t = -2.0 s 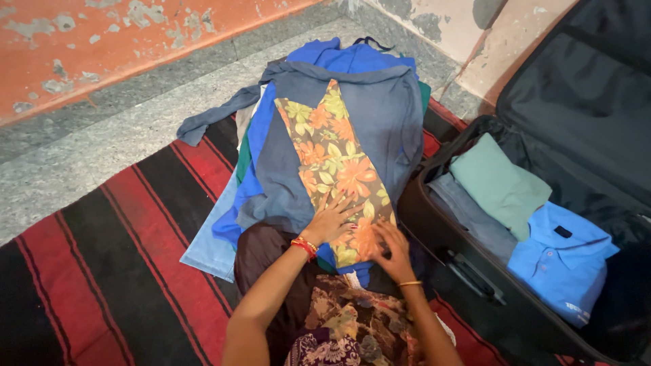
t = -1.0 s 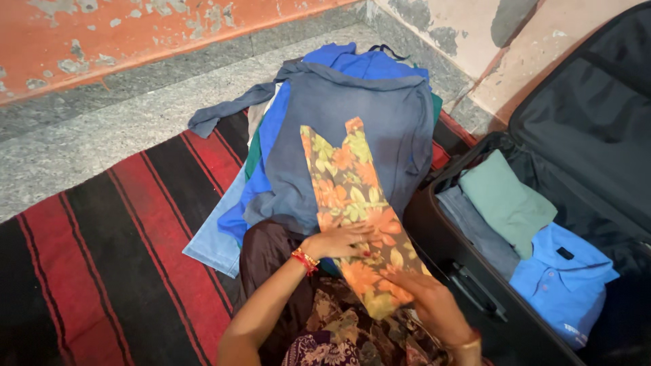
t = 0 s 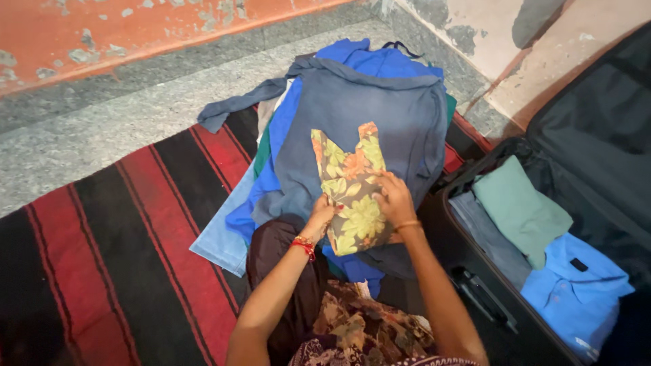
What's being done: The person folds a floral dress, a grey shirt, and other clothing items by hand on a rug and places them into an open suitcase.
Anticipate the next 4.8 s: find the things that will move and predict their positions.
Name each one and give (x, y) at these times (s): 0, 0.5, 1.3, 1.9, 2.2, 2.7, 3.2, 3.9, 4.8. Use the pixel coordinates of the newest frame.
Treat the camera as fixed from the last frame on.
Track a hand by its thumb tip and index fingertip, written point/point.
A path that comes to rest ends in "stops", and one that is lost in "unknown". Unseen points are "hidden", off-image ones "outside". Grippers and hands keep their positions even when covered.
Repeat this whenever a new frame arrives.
floral dress: (354, 198) (358, 200) (362, 202) (361, 198) (361, 200) (374, 236) (372, 216) (366, 210) (364, 208)
left hand: (344, 203)/(341, 193) (351, 218)/(344, 193) (347, 225)/(335, 209) (374, 231)/(381, 210) (372, 231)/(379, 212) (355, 283)/(385, 245) (341, 215)/(345, 212) (342, 202)/(336, 174) (375, 219)/(348, 182)
right hand: (376, 196)/(376, 182) (391, 239)/(400, 222) (405, 243)/(414, 229) (379, 259)/(379, 229) (388, 246)/(379, 227) (423, 269)/(409, 250) (386, 178)/(382, 172) (388, 207)/(387, 187) (384, 206)/(398, 189)

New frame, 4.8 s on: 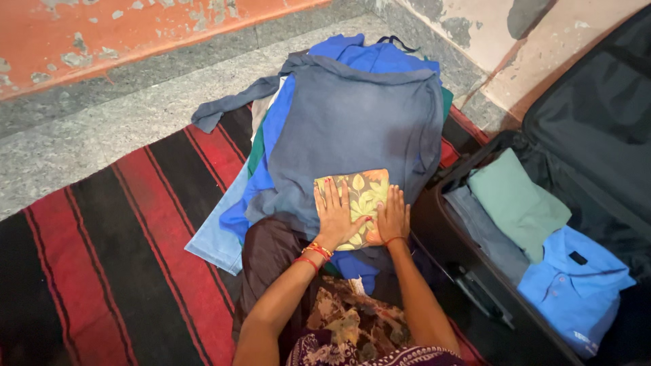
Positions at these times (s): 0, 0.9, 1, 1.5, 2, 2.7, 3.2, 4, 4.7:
floral dress: (358, 206) (360, 215) (360, 215) (368, 215) (399, 233) (446, 262) (570, 284) outside (603, 318)
left hand: (369, 218)/(341, 181) (379, 256)/(384, 216) (378, 255)/(384, 216) (376, 237)/(384, 217) (370, 214)/(376, 210) (388, 233)/(394, 219) (474, 244)/(465, 222) (570, 314)/(567, 303) (534, 312)/(559, 307)
right hand: (379, 204)/(392, 186) (388, 254)/(401, 233) (390, 259)/(401, 238) (395, 270)/(401, 253) (398, 266)/(410, 245) (446, 283)/(452, 250) (531, 308)/(571, 269) outside/(636, 300) (577, 323)/(586, 293)

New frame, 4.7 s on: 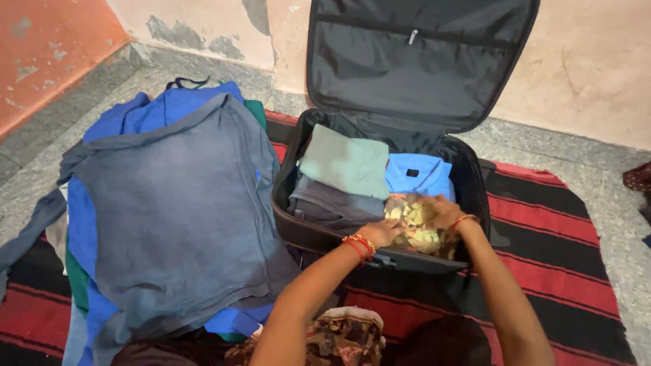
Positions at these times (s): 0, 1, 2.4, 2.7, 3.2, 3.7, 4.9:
floral dress: (417, 224) (425, 220) (387, 246) stops
grey long-sleeved shirt: (175, 219) (175, 219) (172, 216) (166, 215) (156, 206) (138, 242) (194, 258)
left hand: (397, 242)/(410, 226) (397, 222)/(402, 210) (192, 291)/(194, 281) (199, 293)/(199, 283) (121, 304)/(115, 283) outside/(29, 363) (116, 299)/(96, 298)
right hand: (427, 228)/(420, 202) (404, 239)/(395, 222) (320, 253)/(318, 248) (217, 307)/(213, 280) (235, 270)/(229, 268) (257, 300)/(240, 297) (275, 299)/(284, 284)

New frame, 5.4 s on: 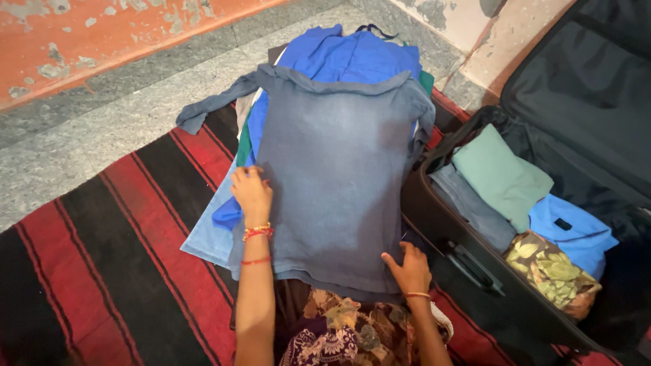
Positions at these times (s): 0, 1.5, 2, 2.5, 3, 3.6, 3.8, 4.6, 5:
left hand: (267, 180)/(261, 171) (366, 257)/(370, 240) (358, 235)/(363, 227) (383, 274)/(391, 252) (382, 266)/(385, 263) (361, 239)/(358, 228) (358, 238)/(357, 224) (379, 223)/(380, 223) (397, 183)/(404, 159)
right hand: (383, 254)/(402, 244) (366, 264)/(364, 249) (372, 255)/(381, 234) (388, 248)/(397, 231) (395, 253)/(400, 228) (353, 277)/(351, 252) (356, 265)/(354, 253) (383, 251)/(383, 229) (374, 259)/(374, 231)

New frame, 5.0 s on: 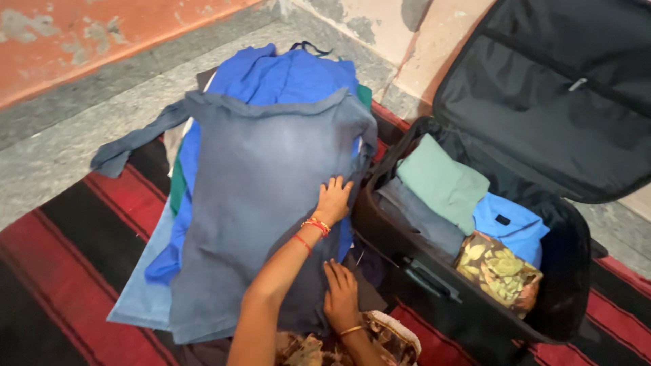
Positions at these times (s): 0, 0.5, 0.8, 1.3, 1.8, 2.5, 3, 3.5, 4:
grey long-sleeved shirt: (264, 216) (261, 218) (262, 217) (256, 221) (255, 213) (268, 220) (261, 224) (262, 230) (269, 236)
left hand: (347, 207)/(350, 182) (347, 168)/(347, 155) (337, 154)/(338, 134) (326, 161)/(329, 144) (357, 158)/(357, 151) (265, 145)/(258, 141) (344, 203)/(351, 179) (276, 167)/(272, 156) (267, 204)/(264, 193)
right hand: (331, 292)/(327, 263) (332, 293)/(328, 266) (334, 291)/(329, 265) (330, 291)/(323, 266) (331, 291)/(327, 268) (334, 289)/(328, 266) (337, 294)/(330, 271) (340, 286)/(336, 272) (341, 291)/(339, 280)

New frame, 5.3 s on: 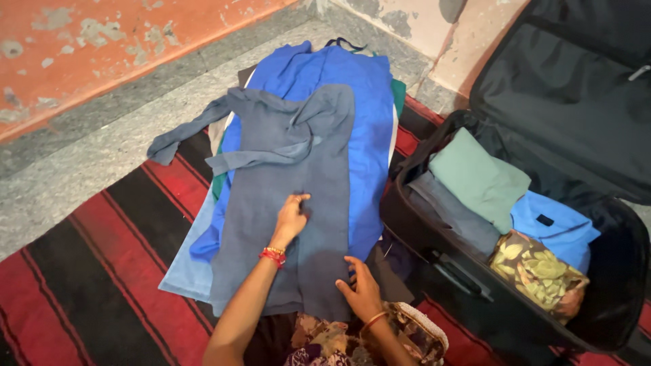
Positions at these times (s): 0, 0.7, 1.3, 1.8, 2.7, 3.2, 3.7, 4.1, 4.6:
grey long-sleeved shirt: (289, 205) (275, 206) (276, 208) (278, 238) (291, 219) (288, 213) (293, 214) stops
left hand: (304, 212)/(307, 194) (302, 216)/(295, 197) (234, 237)/(222, 226) (231, 266)/(225, 265) (285, 126)/(279, 130) (286, 113)/(285, 112) (328, 128)/(333, 119) (326, 147)/(327, 146) (309, 146)/(320, 135)
right hand: (339, 284)/(347, 259) (328, 297)/(336, 261) (329, 288)/(331, 262) (375, 316)/(363, 304) (343, 213)/(340, 202) stops

